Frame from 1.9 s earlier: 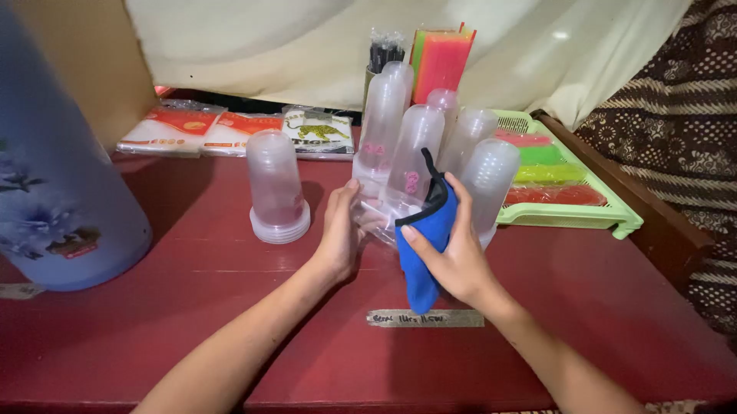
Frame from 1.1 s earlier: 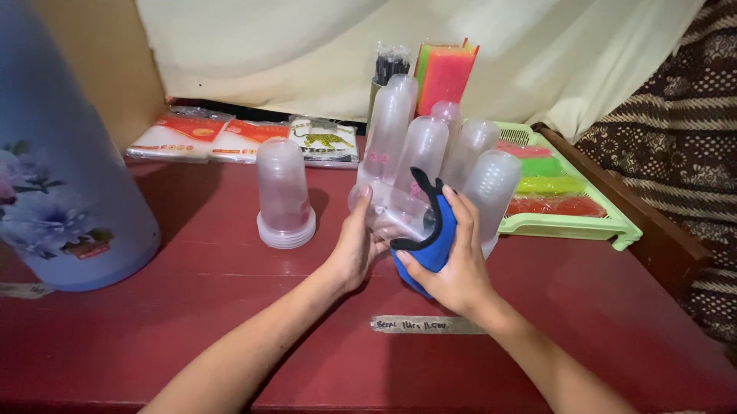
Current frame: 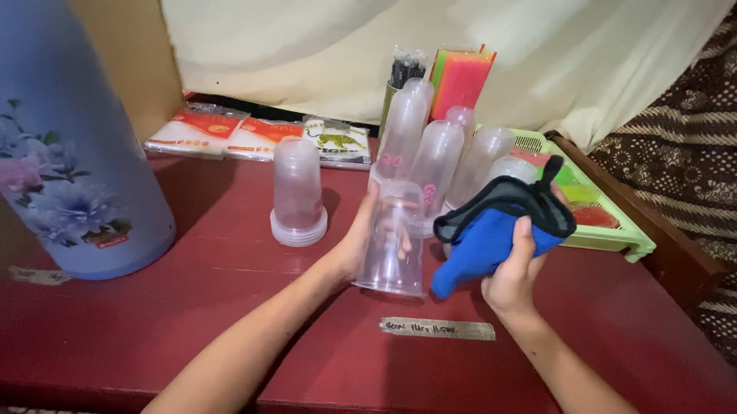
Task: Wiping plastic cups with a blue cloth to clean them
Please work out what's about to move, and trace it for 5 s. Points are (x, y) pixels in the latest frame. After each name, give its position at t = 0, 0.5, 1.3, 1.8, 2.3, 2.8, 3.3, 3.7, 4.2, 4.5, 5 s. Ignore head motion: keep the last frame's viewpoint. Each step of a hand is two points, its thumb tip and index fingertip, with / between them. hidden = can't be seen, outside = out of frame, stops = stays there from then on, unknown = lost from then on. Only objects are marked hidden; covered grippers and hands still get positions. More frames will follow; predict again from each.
blue cloth with black trim: (497, 232) (491, 235) (460, 273) (458, 274) (445, 251) (437, 222) (416, 223) (439, 242) (419, 242) (421, 245) (429, 243)
clear plastic cup: (394, 239) (395, 284) (402, 305) (404, 310) (414, 300) (417, 276) (399, 284) (384, 257) (366, 223) stops
left hand: (370, 182)/(420, 205) (416, 207)/(446, 256) (441, 239)/(439, 283) (446, 257)/(443, 288) (437, 241)/(451, 236) (445, 232)/(438, 191) (437, 265)/(421, 218) (438, 275)/(419, 237) (429, 275)/(408, 238) (429, 266)/(413, 238) (430, 260)/(417, 231)
right hand: (538, 214)/(549, 186) (532, 222)/(522, 192) (490, 216)/(442, 197) (498, 247)/(445, 217) (478, 254)/(441, 207) (470, 235)/(444, 201) (467, 312)/(428, 231) (477, 231)/(457, 197) (410, 274)/(425, 208) (415, 276)/(421, 217) (423, 269)/(439, 211)

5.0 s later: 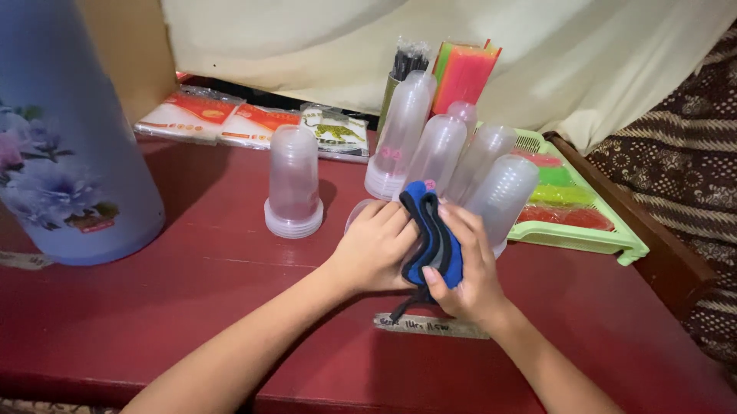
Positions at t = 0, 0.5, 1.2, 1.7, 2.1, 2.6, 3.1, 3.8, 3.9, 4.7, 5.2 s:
blue cloth with black trim: (432, 241) (458, 231) (417, 286) (441, 302) stops
clear plastic cup: (362, 214) (415, 218) (394, 212) (419, 215) (454, 204) (449, 192) (439, 201) (299, 64) (299, 72) (303, 148) (303, 154)
left hand: (428, 258)/(417, 228) (440, 248)/(409, 188) (428, 250)/(385, 169) (442, 273)/(426, 197) (444, 277)/(444, 220) (409, 219)/(398, 173) (428, 230)/(448, 199) (328, 119)/(246, 77) (327, 122)/(246, 81) (323, 176)/(270, 155) (321, 185)/(271, 164)
right hand: (422, 268)/(441, 209) (478, 220)/(475, 192) (415, 274)/(409, 239) (419, 251)/(381, 243) (476, 227)/(453, 204) (441, 227)/(462, 182) (430, 240)/(474, 181) (419, 240)/(470, 198) (417, 240)/(463, 198) (434, 232)/(464, 196) (433, 233)/(465, 196)

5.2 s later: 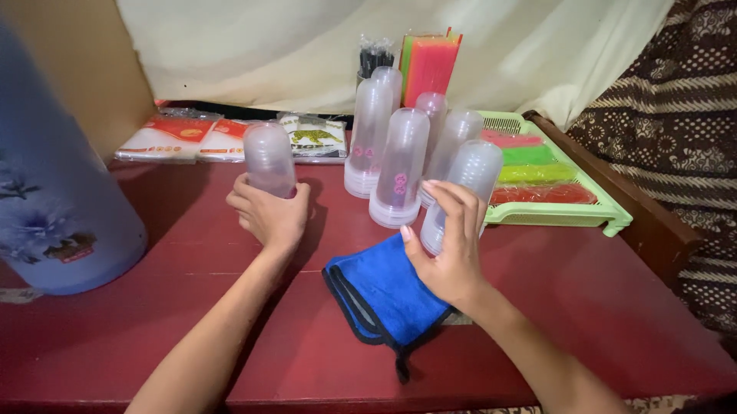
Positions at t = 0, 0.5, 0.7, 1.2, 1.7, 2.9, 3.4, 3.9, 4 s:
clear plastic cup: (472, 175) (472, 175) (472, 175) (472, 175) (458, 188) (468, 180) (458, 187) (429, 196) (430, 194)
left hand: (299, 192)/(247, 177) (301, 189)/(237, 171) (308, 185)/(234, 159) (380, 218)/(351, 168) (407, 258)/(415, 223) (420, 277)/(434, 225) (418, 283)/(427, 246) (416, 270)/(418, 215) (417, 268)/(415, 207)
right hand: (403, 226)/(427, 188) (383, 245)/(391, 197) (416, 216)/(434, 178) (448, 191)/(518, 158) (456, 188)/(503, 154) (464, 197)/(540, 171) (446, 208)/(525, 188) (430, 228)/(514, 182) (436, 221)/(523, 176)

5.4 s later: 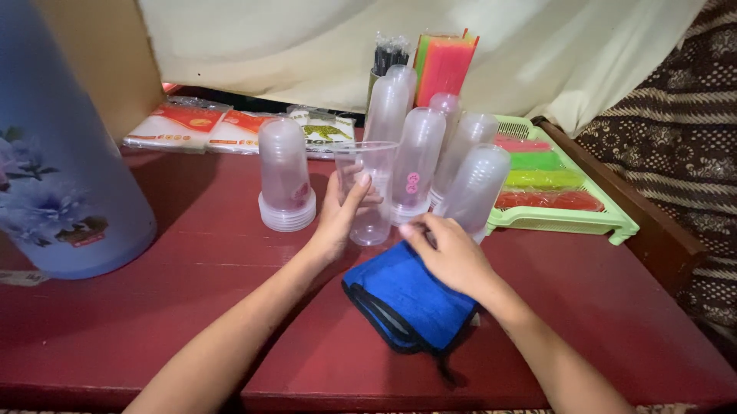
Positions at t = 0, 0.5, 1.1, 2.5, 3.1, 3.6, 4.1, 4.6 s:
blue cloth with black trim: (409, 299) (404, 303) (410, 303) (447, 304) (423, 250) (418, 241) (404, 240) (416, 251)
clear plastic cup: (367, 192) (360, 195) (363, 202) (388, 257) (389, 229) (388, 222) (385, 188) (389, 231)
left hand: (366, 177)/(357, 168) (325, 165)/(351, 171) (361, 174)/(353, 177) (422, 244)/(418, 219) (408, 211)/(400, 195) (410, 205)/(390, 179) (400, 192)/(415, 196) (409, 169)/(419, 189)
right hand: (406, 229)/(407, 225) (385, 276)/(388, 247) (395, 250)/(395, 245) (407, 271)/(454, 220) (421, 224)/(450, 216) (428, 217)/(448, 211) (431, 215)/(440, 219) (419, 216)/(426, 215)

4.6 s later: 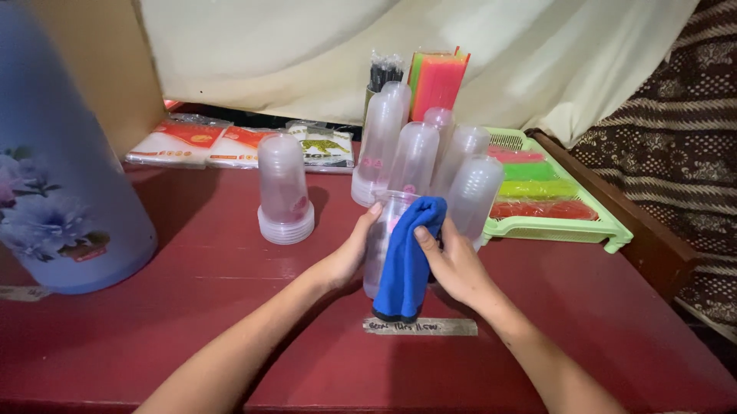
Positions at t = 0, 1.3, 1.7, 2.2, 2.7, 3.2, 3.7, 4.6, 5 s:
blue cloth with black trim: (407, 259) (406, 252) (424, 256) (440, 259) (424, 258) (415, 254) (429, 251) (427, 245) (425, 253)
clear plastic cup: (385, 241) (387, 230) (403, 239) (411, 246) (404, 244) (405, 234) (406, 237) (406, 232) (410, 232)
left hand: (401, 181)/(413, 201) (365, 198)/(392, 207) (392, 216)/(399, 211) (406, 237)/(387, 198) (395, 232)/(386, 199) (387, 218)/(390, 198) (422, 237)/(394, 199) (390, 212)/(400, 193) (424, 243)/(407, 201)
right hand: (414, 227)/(422, 225) (420, 226)/(422, 196) (426, 223)/(433, 192) (446, 200)/(420, 209) (425, 240)/(422, 212) (427, 221)/(404, 215) (432, 220)/(410, 206) (423, 244)/(444, 199) (417, 261)/(447, 210)

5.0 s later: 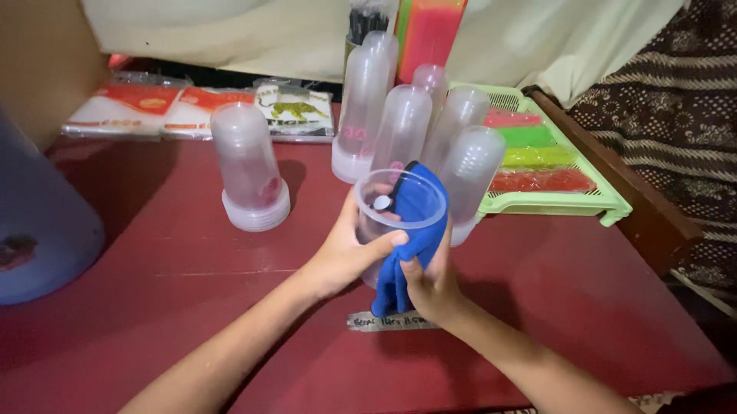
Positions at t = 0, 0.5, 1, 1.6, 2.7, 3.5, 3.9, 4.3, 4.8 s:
blue cloth with black trim: (410, 244) (410, 239) (410, 243) (412, 239) (415, 247) (417, 244) (425, 245) (427, 249) (423, 254)
clear plastic cup: (394, 222) (393, 225) (388, 225) (392, 218) (380, 236) (361, 220) (366, 220) stops
left hand: (410, 236)/(390, 184) (378, 205)/(390, 186) (406, 237)/(380, 177) (408, 233)/(376, 178) (393, 268)/(394, 195) (322, 176)/(346, 202) (327, 186)/(346, 206) (321, 183)/(347, 192) (318, 191)/(338, 184)
right hand: (401, 255)/(435, 193) (411, 235)/(438, 185) (413, 241)/(439, 198) (419, 239)/(428, 204) (421, 288)/(413, 183) (377, 278)/(406, 216) (393, 264)/(428, 196) (421, 227)/(443, 172) (430, 201)/(423, 182)

